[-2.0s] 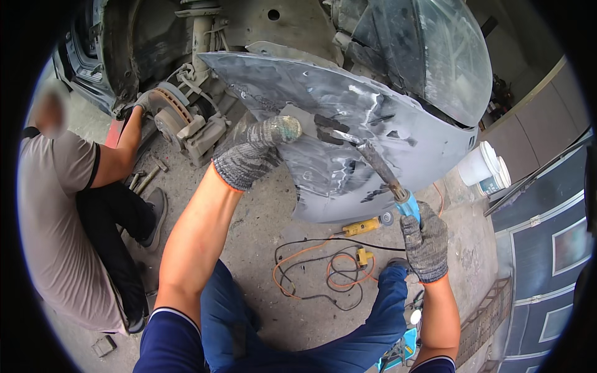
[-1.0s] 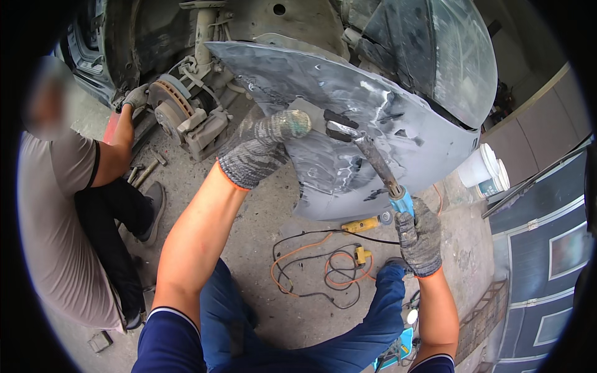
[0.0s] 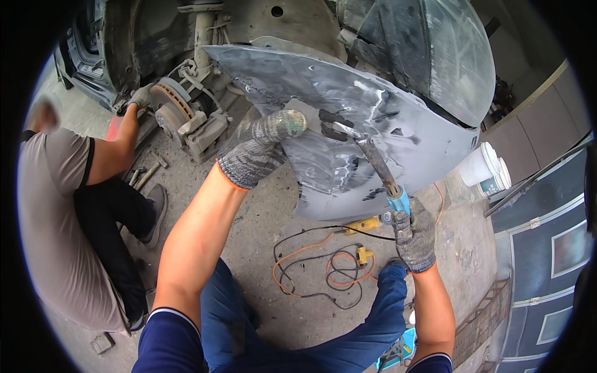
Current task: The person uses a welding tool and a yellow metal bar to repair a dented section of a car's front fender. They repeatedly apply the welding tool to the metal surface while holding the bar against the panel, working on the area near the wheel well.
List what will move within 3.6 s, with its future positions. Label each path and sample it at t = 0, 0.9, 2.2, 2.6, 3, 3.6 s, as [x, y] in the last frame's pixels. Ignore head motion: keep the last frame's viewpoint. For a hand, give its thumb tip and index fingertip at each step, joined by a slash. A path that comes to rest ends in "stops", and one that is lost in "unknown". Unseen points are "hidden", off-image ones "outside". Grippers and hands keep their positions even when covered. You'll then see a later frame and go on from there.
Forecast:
plastic welding iron with blue handle: [386, 178] [393, 173] [400, 171] [400, 172] [397, 173] [391, 173]
right hand: [392, 211]/[396, 201] [403, 204]/[410, 194] [417, 203]/[423, 192] [418, 205]/[424, 194] [412, 207]/[417, 196] [403, 203]/[407, 194]

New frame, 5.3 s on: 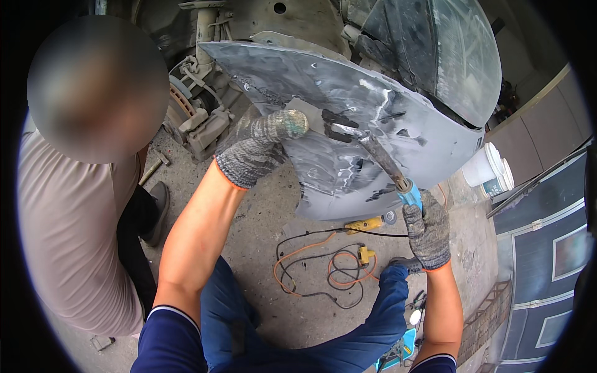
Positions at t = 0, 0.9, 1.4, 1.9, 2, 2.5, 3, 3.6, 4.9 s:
plastic welding iron with blue handle: [395, 175] [397, 177] [402, 178] [393, 176] [394, 177] [391, 178] [390, 181] [379, 184] [382, 184]
left hand: [300, 122]/[310, 102] [298, 123]/[309, 105] [299, 119]/[313, 123] [297, 121]/[310, 105] [297, 121]/[313, 108] [297, 121]/[313, 105] [294, 116]/[305, 121] [289, 121]/[300, 106] [289, 120]/[300, 110]
right hand: [404, 205]/[411, 195] [407, 208]/[414, 199] [409, 210]/[413, 199] [400, 209]/[408, 197] [402, 209]/[410, 197] [396, 211]/[402, 200] [394, 215]/[399, 205] [388, 215]/[393, 205] [394, 216]/[398, 206]

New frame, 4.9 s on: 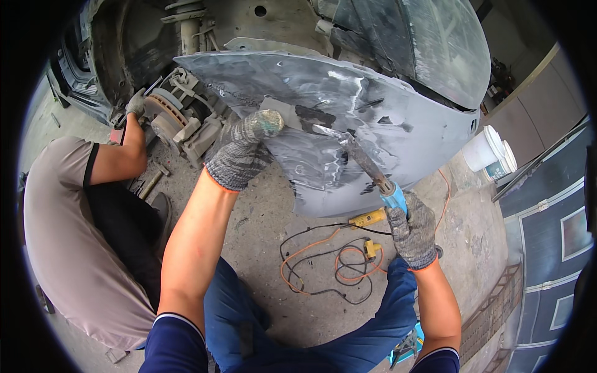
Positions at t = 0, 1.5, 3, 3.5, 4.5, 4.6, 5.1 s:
plastic welding iron with blue handle: [376, 175] [330, 202] [383, 225] [403, 231] [388, 196] [397, 191] [379, 193]
left hand: [273, 121]/[284, 110] [264, 119]/[284, 95] [268, 116]/[287, 98] [261, 115]/[280, 93] [306, 122]/[310, 96] [308, 118]/[310, 96] [283, 112]/[294, 113]
right hand: [391, 207]/[394, 196] [347, 235]/[358, 217] [382, 269]/[383, 257] [405, 277]/[399, 265] [390, 235]/[384, 227] [394, 230]/[386, 225] [380, 232]/[378, 226]

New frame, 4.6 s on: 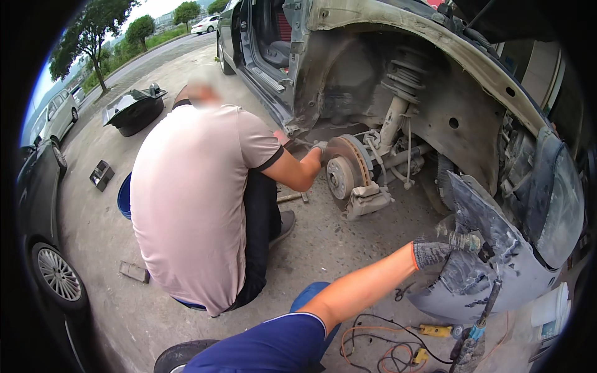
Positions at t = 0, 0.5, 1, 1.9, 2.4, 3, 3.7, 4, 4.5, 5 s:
plastic welding iron with blue handle: [488, 311] [475, 309] [472, 304] [475, 304] stops
left hand: [477, 243]/[481, 228] [467, 233]/[467, 234] [468, 237]/[467, 236] [468, 236]/[469, 230] [467, 237]/[469, 224] [467, 237]/[470, 228] [466, 240]/[472, 223] stops

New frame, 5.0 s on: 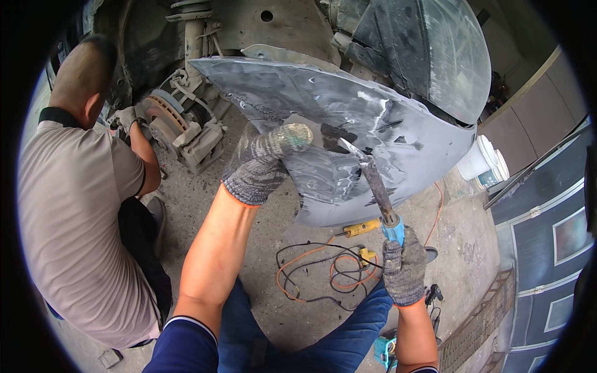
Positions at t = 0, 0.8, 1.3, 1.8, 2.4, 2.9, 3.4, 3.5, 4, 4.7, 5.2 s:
plastic welding iron with blue handle: [384, 203] [387, 203] [383, 201] [385, 200] [385, 202] [392, 200] [403, 199] [408, 197] [389, 210] [367, 214] [366, 214]
left hand: [301, 138]/[306, 108] [303, 131]/[307, 113] [300, 134]/[304, 123] [298, 128]/[307, 129] [297, 129]/[304, 117] [302, 138]/[308, 108] [300, 128]/[306, 118] [299, 125]/[308, 111] [300, 128]/[302, 109] [300, 134]/[301, 107] [304, 132]/[305, 105]
right hand: [388, 240]/[393, 231] [390, 239]/[394, 232] [388, 237]/[388, 234] [392, 235]/[392, 228] [393, 237]/[397, 225] [401, 237]/[410, 222] [406, 237]/[410, 225] [413, 236]/[416, 222] [406, 244]/[414, 223] [381, 257]/[393, 232] [377, 257]/[391, 228]

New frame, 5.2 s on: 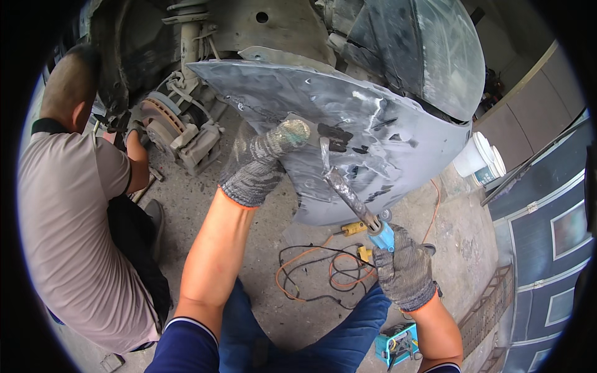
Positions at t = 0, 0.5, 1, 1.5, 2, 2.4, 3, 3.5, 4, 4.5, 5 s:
plastic welding iron with blue handle: [363, 212] [366, 211] [379, 210] [368, 206] [371, 197] [372, 190] [373, 190] [374, 190] [375, 193] [372, 201] [373, 204]
left hand: [300, 132]/[300, 105] [292, 131]/[292, 121] [293, 124]/[295, 121] [291, 126]/[293, 101] [285, 121]/[291, 110] [284, 120]/[288, 114] [281, 119]/[290, 118] [281, 118]/[288, 126] [276, 120]/[282, 126] [274, 118]/[279, 118] [264, 120]/[280, 109]
right hand: [375, 254]/[388, 225] [377, 252]/[386, 228] [387, 250]/[380, 241] [376, 243]/[364, 236] [382, 232]/[368, 228] [383, 223]/[375, 219] [379, 223]/[376, 221] [379, 223]/[376, 220] [383, 223]/[376, 222] [384, 232]/[374, 227] [382, 232]/[373, 232]

